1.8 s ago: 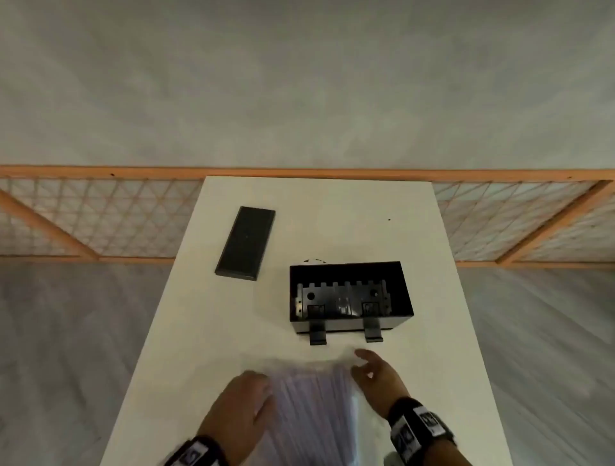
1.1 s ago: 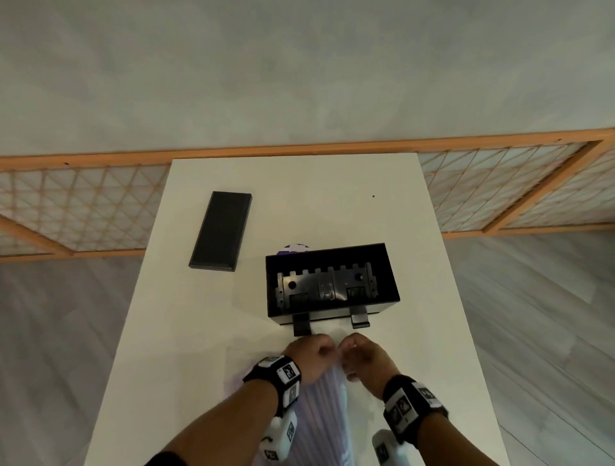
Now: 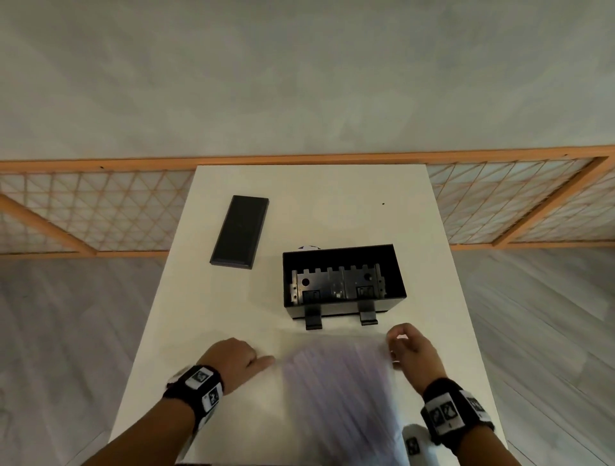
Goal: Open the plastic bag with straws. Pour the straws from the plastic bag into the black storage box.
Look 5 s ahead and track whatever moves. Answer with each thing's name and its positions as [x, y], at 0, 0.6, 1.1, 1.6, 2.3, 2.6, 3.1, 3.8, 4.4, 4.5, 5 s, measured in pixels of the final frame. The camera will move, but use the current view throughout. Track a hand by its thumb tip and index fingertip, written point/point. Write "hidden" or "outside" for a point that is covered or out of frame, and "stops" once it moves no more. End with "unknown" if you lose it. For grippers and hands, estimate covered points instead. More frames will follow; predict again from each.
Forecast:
clear plastic bag: [341, 402] [358, 417] [366, 401] [371, 371] [385, 414] [338, 372] [323, 395] [306, 374] [315, 388] [314, 385] [326, 387]
bundle of pink and blue striped straws: [341, 404] [358, 419] [366, 404] [367, 373] [381, 411] [328, 374] [323, 397] [299, 364] [312, 374] [313, 371] [330, 363]
left hand: [272, 354]/[238, 373] [366, 359]/[362, 352] [309, 360]/[308, 359] [322, 370]/[315, 376] [315, 338]/[316, 346] [285, 343]/[292, 355] [287, 346]/[310, 372] [282, 350]/[295, 358] [286, 346]/[296, 357] [285, 340]/[293, 351] [311, 363]/[320, 333]
right hand: [393, 343]/[389, 345] [385, 355]/[382, 357] [411, 347]/[410, 351] [424, 359]/[425, 363] [417, 397]/[415, 393] [414, 394]/[416, 395] [349, 385]/[360, 367] [331, 394]/[331, 357] [315, 409]/[332, 386] [315, 407]/[330, 377] [325, 408]/[339, 353]

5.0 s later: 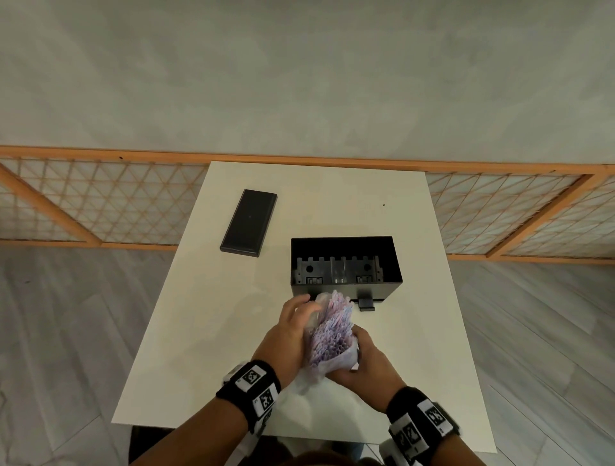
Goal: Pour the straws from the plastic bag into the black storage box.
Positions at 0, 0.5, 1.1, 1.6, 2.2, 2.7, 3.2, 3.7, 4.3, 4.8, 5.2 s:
clear plastic bag: [327, 356] [335, 358] [349, 319] [340, 303] [358, 283] [372, 229] [360, 220] [350, 210] [333, 189] [333, 159] [342, 134]
bundle of pink and blue striped straws: [332, 334] [336, 334] [341, 316] [332, 310] [339, 290] [352, 250] [343, 251] [332, 244] [324, 262] stops
left hand: [314, 334]/[323, 308] [313, 336]/[324, 322] [349, 347]/[331, 287] [331, 314]/[337, 293] [339, 264]/[354, 276] [338, 217]/[357, 264] [313, 220]/[271, 202] [345, 261]/[337, 257] [334, 231]/[317, 223] [312, 192]/[309, 191] [309, 171]/[308, 170]
right hand: [325, 373]/[340, 327] [324, 373]/[335, 338] [345, 327]/[335, 316] [365, 279]/[358, 282] [377, 266]/[374, 274] [385, 242]/[379, 254] [392, 252]/[387, 251] [341, 264]/[343, 247] [331, 242]/[335, 232] [343, 198]/[349, 199] [360, 194]/[364, 195]

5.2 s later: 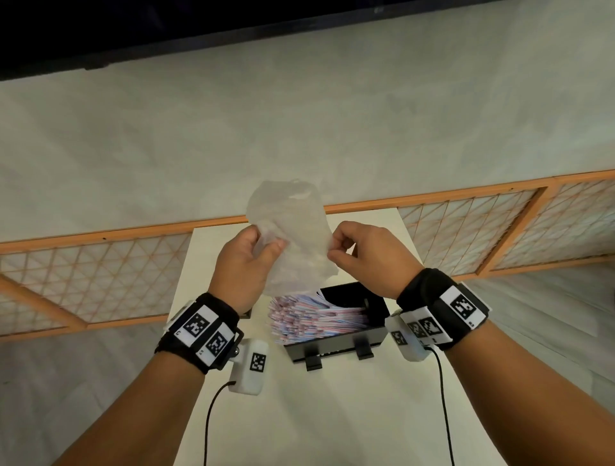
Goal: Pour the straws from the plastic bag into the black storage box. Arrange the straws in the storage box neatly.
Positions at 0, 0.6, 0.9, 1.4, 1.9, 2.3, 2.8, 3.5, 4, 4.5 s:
clear plastic bag: [290, 235] [255, 284] [282, 397] [243, 419] [201, 368] [155, 395] stops
black storage box: [335, 325] [335, 325] [335, 325] [335, 325] [335, 325] [328, 322] [329, 336] [334, 342] stops
left hand: [282, 239]/[281, 237] [232, 286]/[242, 280] [256, 388]/[263, 380] [294, 417]/[280, 419] [239, 375]/[208, 372] [200, 363]/[169, 354] [315, 372]/[316, 358] [317, 352]/[321, 341] [309, 352]/[310, 349] [304, 344]/[301, 348]
right hand: [332, 252]/[336, 253] [375, 290]/[378, 288] [351, 375]/[341, 321] [293, 434]/[291, 438] [343, 361]/[335, 350] [350, 345]/[348, 338] [343, 361]/[335, 348] [335, 370]/[343, 359] [332, 384]/[338, 366] [328, 373]/[335, 352]

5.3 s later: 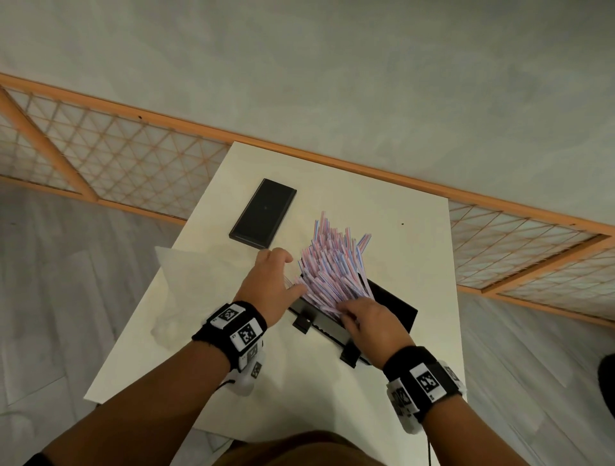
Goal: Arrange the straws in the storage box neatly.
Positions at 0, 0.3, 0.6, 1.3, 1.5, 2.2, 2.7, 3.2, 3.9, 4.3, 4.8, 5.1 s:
bundle of pink and blue striped straws: [334, 271] [334, 267] [337, 270] [336, 278] [331, 279] [330, 283] [332, 289] [332, 289] [331, 284] stops
left hand: [307, 287]/[292, 262] [305, 285]/[301, 275] [310, 286]/[310, 271] [324, 306]/[298, 306] [317, 304]/[300, 307] [277, 275]/[274, 280] [299, 250]/[300, 256] [327, 294]/[323, 299] [315, 313]/[306, 302] [319, 320]/[315, 306] [316, 307]/[314, 307] [326, 317]/[325, 314]
right hand: [342, 314]/[338, 310] [334, 312]/[336, 306] [337, 315]/[336, 318] [334, 325]/[328, 323] [332, 329]/[326, 323] [334, 334]/[332, 317] [370, 315]/[372, 294] [368, 334]/[363, 319] [327, 337]/[337, 334] [323, 353]/[336, 341] [326, 339]/[335, 329] [318, 357]/[329, 342]

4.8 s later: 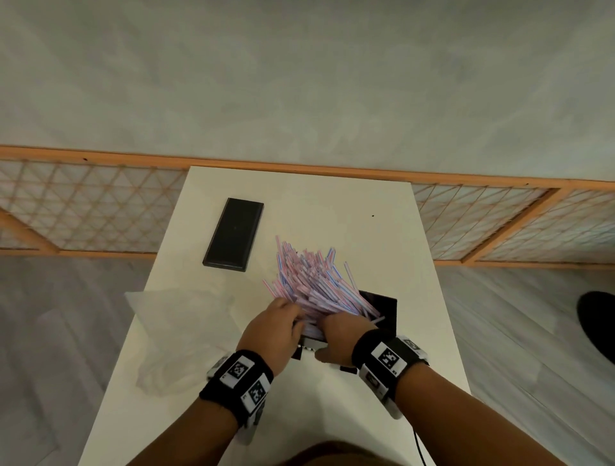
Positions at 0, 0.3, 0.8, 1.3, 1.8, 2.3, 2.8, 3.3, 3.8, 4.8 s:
bundle of pink and blue striped straws: [312, 288] [313, 289] [316, 289] [316, 295] [318, 298] [318, 293] [318, 297] [319, 305] [323, 300] [315, 297]
black storage box: [339, 325] [339, 325] [339, 325] [339, 325] [339, 325] [344, 335] [340, 334] stops
left hand: [302, 320]/[300, 319] [313, 327]/[312, 324] [310, 319]/[304, 324] [299, 315]/[290, 320] [302, 314]/[294, 321] [323, 328]/[311, 329] [321, 332]/[308, 338] [307, 325]/[300, 329] [307, 332]/[306, 320] [318, 338]/[320, 326]
right hand: [319, 348]/[326, 336] [314, 368]/[323, 349] [323, 349]/[330, 336] [330, 347]/[333, 331] [339, 344]/[352, 354] [344, 344]/[348, 346] [349, 350]/[351, 341] [356, 358]/[358, 364] [330, 356]/[331, 357] [333, 337]/[341, 341]

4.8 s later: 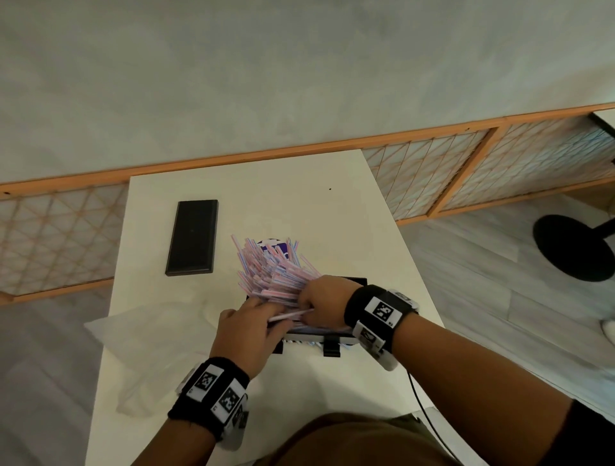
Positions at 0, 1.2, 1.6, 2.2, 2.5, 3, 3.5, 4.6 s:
black storage box: [309, 313] [307, 303] [307, 293] [307, 290] [305, 292] stops
single pink striped straw: hidden hidden [353, 324] [361, 285] hidden hidden hidden hidden
left hand: [291, 319]/[292, 308] [284, 333]/[298, 329] [291, 318]/[291, 330] [287, 321]/[285, 316] [280, 330]/[263, 333] [287, 320]/[271, 319] [298, 314]/[278, 307] [277, 299]/[274, 289]
right hand: [306, 314]/[315, 316] [346, 339]/[344, 339] [383, 329]/[379, 328] [437, 261]/[435, 261] [349, 282]/[358, 298] [319, 314]/[316, 298] [303, 334]/[310, 317] [306, 304]/[304, 293]

